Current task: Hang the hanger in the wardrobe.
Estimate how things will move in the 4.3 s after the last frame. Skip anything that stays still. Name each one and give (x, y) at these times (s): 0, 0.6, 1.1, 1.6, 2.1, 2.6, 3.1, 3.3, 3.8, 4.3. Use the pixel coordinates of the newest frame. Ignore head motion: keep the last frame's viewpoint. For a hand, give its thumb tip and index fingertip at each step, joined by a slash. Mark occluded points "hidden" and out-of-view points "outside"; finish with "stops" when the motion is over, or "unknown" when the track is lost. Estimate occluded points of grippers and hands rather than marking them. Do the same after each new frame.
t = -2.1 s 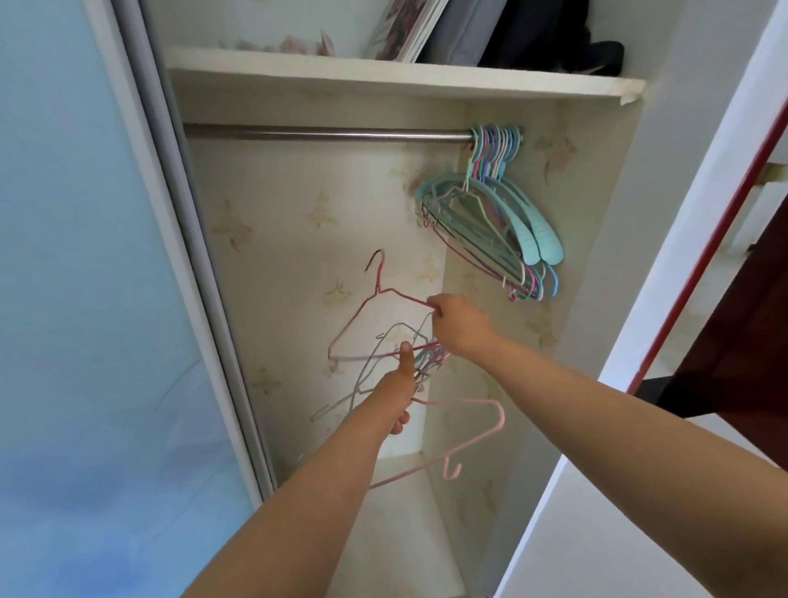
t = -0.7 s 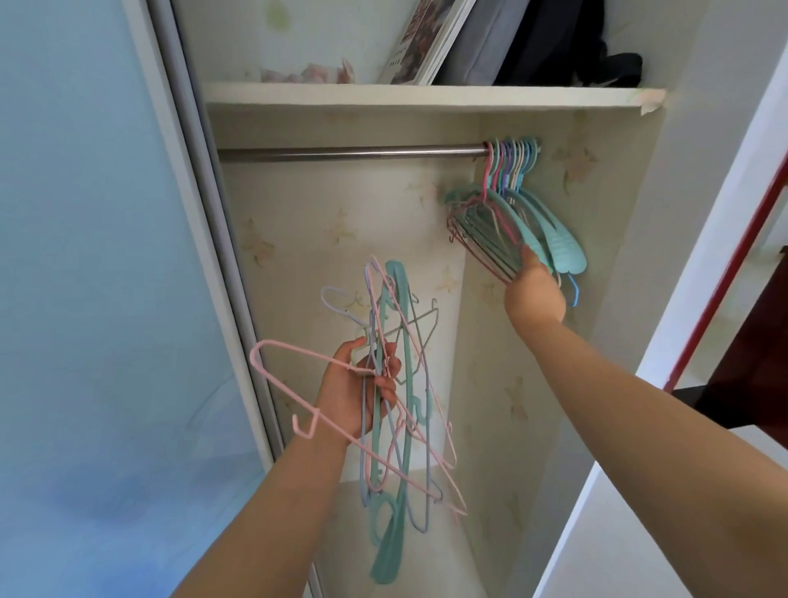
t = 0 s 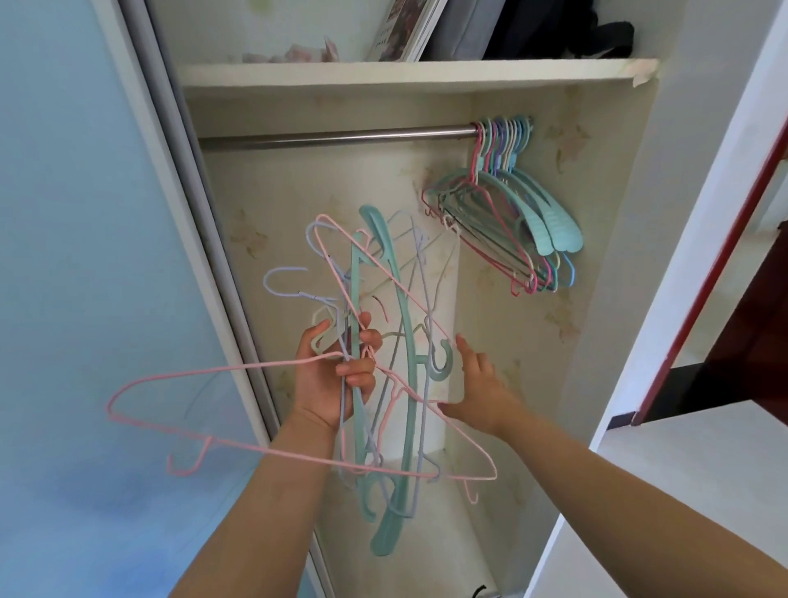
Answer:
pale blue wire hanger: (392, 351) (405, 367) (423, 322) (463, 297) (424, 341) (417, 325) (389, 327) (390, 328) (397, 313) (376, 276)
pink wire hanger: (384, 321) (398, 337) (401, 352) (379, 346) (378, 334) (377, 341) (383, 357) (383, 360) (385, 381) (368, 358)
pink wire hanger: (295, 413) (341, 398) (354, 385) (380, 380) (373, 404) (329, 410) (326, 424) (328, 412) (361, 357) (358, 376)
wide teal plastic hanger: (392, 376) (392, 398) (376, 418) (391, 424) (383, 413) (376, 417) (376, 430) (375, 434) (380, 444) (367, 431)
cream wire hanger: (400, 284) (405, 301) hidden hidden hidden hidden hidden hidden hidden hidden
pale blue wire hanger: (345, 382) (364, 404) (351, 424) (368, 412) (359, 413) (349, 423) (358, 424) (358, 421) (369, 418) (375, 425)
left hand: (345, 322)/(381, 319) (380, 340)/(403, 334) (377, 352)/(399, 343) (378, 341)/(376, 345) (375, 340)/(375, 350) (358, 334)/(360, 353) (361, 335)/(365, 357) (352, 335)/(361, 358) (347, 332)/(356, 357) (364, 322)/(360, 345)
right hand: (436, 403)/(460, 333) (390, 363)/(430, 354) (406, 368)/(457, 322) (435, 342)/(481, 317) (406, 360)/(446, 352) (456, 362)/(442, 343) (429, 352)/(421, 349) (441, 373)/(424, 365) (453, 400)/(446, 404) (452, 392)/(454, 393)

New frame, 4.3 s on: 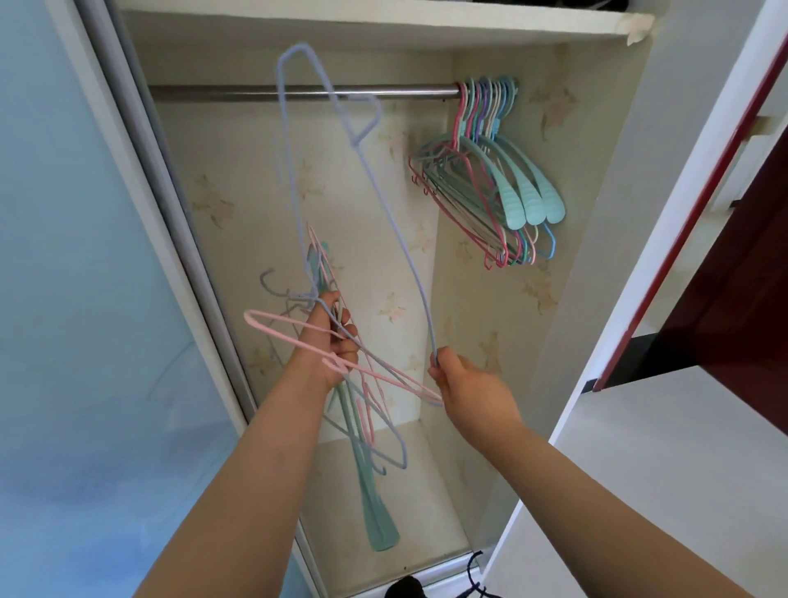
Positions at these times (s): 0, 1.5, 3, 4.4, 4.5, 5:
pale blue wire hanger: (357, 247) (363, 264) (455, 188) (436, 193) stops
pink wire hanger: (348, 333) (342, 336) (371, 291) (390, 321) (389, 319) (408, 299)
pink wire hanger: (339, 351) (360, 358) (339, 374) (308, 390) (303, 389) (324, 386)
wide teal plastic hanger: (350, 407) (337, 410) (364, 374) (370, 372) (358, 366) (340, 380)
cream wire hanger: hidden hidden hidden (392, 305) (387, 294) (334, 308)
pale blue wire hanger: (357, 401) (342, 392) (347, 368) (329, 381) (320, 370) (300, 393)
left hand: (344, 295)/(340, 319) (337, 292)/(345, 313) (348, 284)/(355, 301) (345, 284)/(371, 309) (340, 282)/(366, 310) (337, 296)/(388, 300)
right hand: (436, 365)/(437, 367) (417, 349)/(436, 292) (460, 184)/(461, 228) (404, 393)/(420, 315) (413, 413)/(424, 317) (471, 369)/(479, 305)

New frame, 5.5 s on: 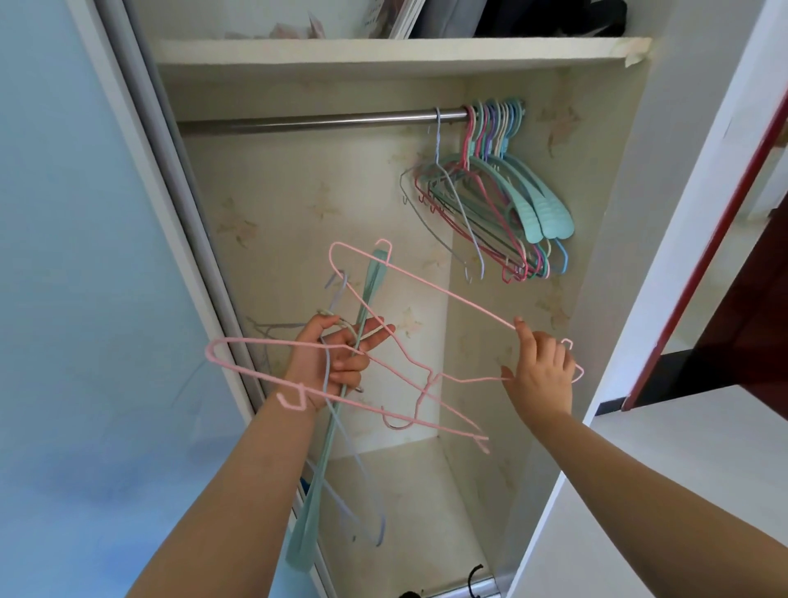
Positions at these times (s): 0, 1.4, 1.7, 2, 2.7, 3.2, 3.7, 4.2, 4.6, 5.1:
pink wire hanger: (443, 327) (462, 310) (431, 320) (421, 241) (443, 221) stops
pink wire hanger: (345, 385) (321, 430) (337, 409) (332, 383) (321, 373) (293, 390) (359, 403) (428, 374) (444, 369) (413, 206)
wide teal plastic hanger: (335, 409) (337, 448) (345, 439) (347, 406) (341, 393) (357, 394) (374, 390) (369, 421) (376, 418) (362, 389)
cream wire hanger: (295, 335) hidden hidden hidden hidden (340, 329) (334, 321) (335, 362) (335, 391) (318, 347)
pale blue wire hanger: (347, 425) (331, 441) (336, 440) (343, 413) (334, 391) (324, 409) (363, 400) (369, 425) (378, 419) (369, 395)
left hand: (348, 322)/(376, 327) (330, 359)/(332, 372) (325, 348)/(325, 363) (323, 317)/(322, 334) (321, 294)/(325, 315) (320, 304)/(327, 323) (362, 313)/(368, 332) (348, 341)/(349, 359) (344, 338)/(348, 356) (333, 297)/(335, 316)
right hand: (504, 385)/(519, 327) (517, 340)/(526, 297) (454, 353)/(461, 370) (428, 245)/(428, 282) (447, 231)/(477, 243) (382, 420)/(413, 370) (385, 305)/(370, 311) (445, 398)/(443, 360) (488, 351)/(477, 345) (460, 216)/(450, 196)

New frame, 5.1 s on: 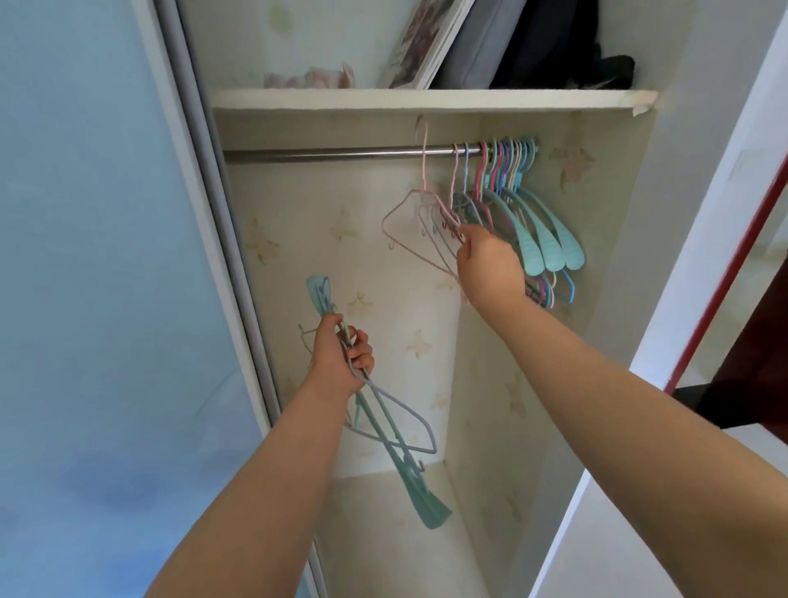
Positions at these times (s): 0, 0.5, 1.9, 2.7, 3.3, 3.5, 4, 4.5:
pink wire hanger: (428, 234) (457, 240) (453, 250) (453, 250) (453, 250) hidden hidden hidden
wide teal plastic hanger: (373, 407) (370, 391) (456, 389) (422, 405) (445, 276) (442, 221) (453, 224) (456, 218)
cream wire hanger: (332, 364) hidden (328, 385) (374, 321) (364, 415) (354, 425) (349, 354) (364, 339)
pale blue wire hanger: (379, 413) (377, 410) (353, 431) (354, 410) (354, 418) (354, 416) (368, 389) (374, 401)
left hand: (349, 316)/(350, 335) (364, 314)/(378, 317) (358, 375)/(349, 386) (372, 351)/(361, 359) (346, 353)/(340, 367) (344, 349)/(339, 366) (345, 313)/(338, 335) (360, 328)/(358, 369)
right hand: (473, 246)/(464, 226) (493, 265)/(491, 242) (477, 406)/(474, 418) (466, 420)/(465, 428) (475, 274)/(469, 260) (463, 218)/(459, 209) (462, 217)/(463, 216) (388, 348)/(390, 349)

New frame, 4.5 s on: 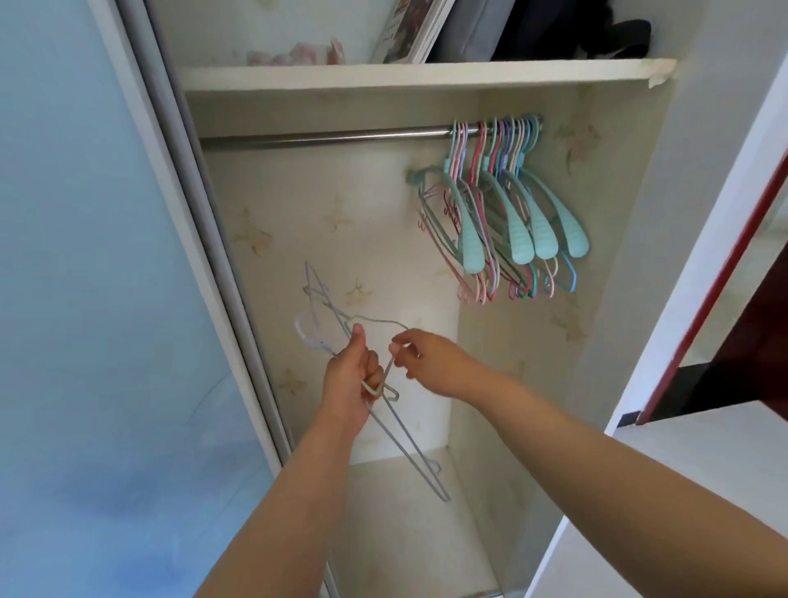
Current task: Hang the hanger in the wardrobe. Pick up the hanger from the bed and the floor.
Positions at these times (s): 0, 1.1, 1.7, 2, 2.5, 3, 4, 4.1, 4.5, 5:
cream wire hanger: (363, 335) (421, 359) (428, 220) (455, 225) (437, 235) hidden hidden hidden hidden hidden
pale blue wire hanger: (376, 401) (342, 367) (332, 370) (366, 367) (375, 295) (412, 209) (449, 234) (449, 234) hidden hidden
left hand: (359, 324)/(357, 367) (325, 318)/(342, 323) (327, 305)/(333, 295) (342, 296)/(347, 273) (398, 258)/(393, 238) (382, 259)/(382, 241) (538, 426)/(547, 426) (614, 491)/(624, 493) outside unknown
right hand: (389, 344)/(391, 344) (428, 385)/(436, 388) (432, 228)/(438, 246) (457, 228)/(456, 255) (427, 317)/(423, 343) (459, 236)/(459, 238) (597, 434)/(601, 427) (686, 520)/(680, 517) unknown

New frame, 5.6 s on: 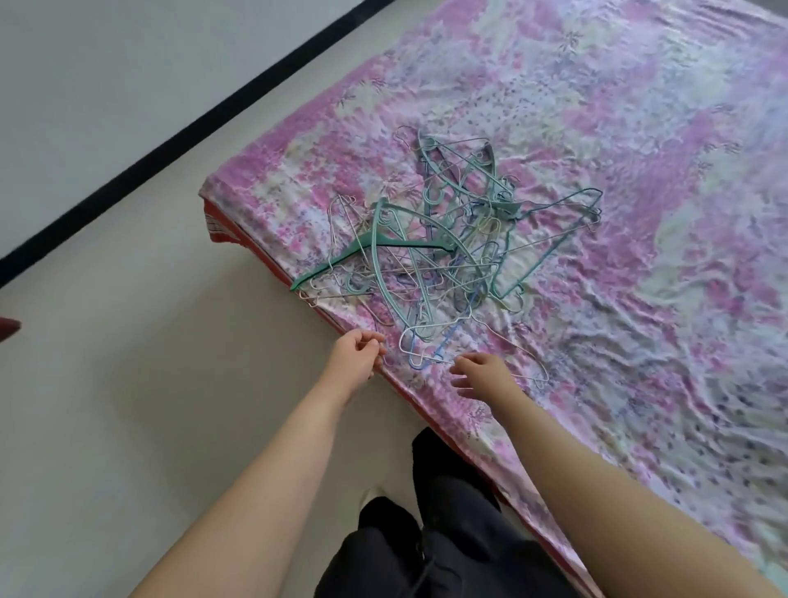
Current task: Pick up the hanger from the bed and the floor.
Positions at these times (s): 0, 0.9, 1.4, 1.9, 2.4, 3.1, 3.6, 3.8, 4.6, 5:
dark blue wire hanger: (449, 321) (449, 321) (449, 321) (457, 293) (430, 235) (431, 208) (395, 182) (402, 143) (351, 255) (336, 306)
white wire hanger: (478, 348) (478, 348) (516, 321) (536, 271) (543, 256) (531, 202) (542, 194) (506, 182) (467, 146) (393, 132)
white wire hanger: hidden (440, 261) (443, 264) (457, 234) (496, 176) (496, 129) (480, 118) (461, 140) (371, 192) (342, 238)
dark green plastic hanger: (367, 247) (367, 247) (367, 247) (369, 236) (353, 255) hidden hidden hidden (346, 354) hidden
mint green plastic hanger: (419, 265) (419, 265) (419, 265) (405, 251) (379, 258) (385, 310) (368, 399) stops
left hand: (371, 341)/(383, 339) (425, 291)/(427, 288) (433, 299)/(434, 297) (457, 276)/(442, 275) (472, 238)/(463, 233) (495, 183)/(469, 197) (410, 140)/(426, 153) (438, 113)/(426, 139) (336, 153)/(359, 191) (306, 160)/(338, 189)
right hand: (458, 359)/(454, 361) (472, 293)/(510, 311) (482, 268)/(481, 286) (478, 250)/(487, 249) (514, 231)/(511, 221) (505, 192)/(508, 185) (528, 159)/(522, 155) (499, 150)/(495, 144) (441, 137)/(432, 138) (371, 191)/(369, 196)

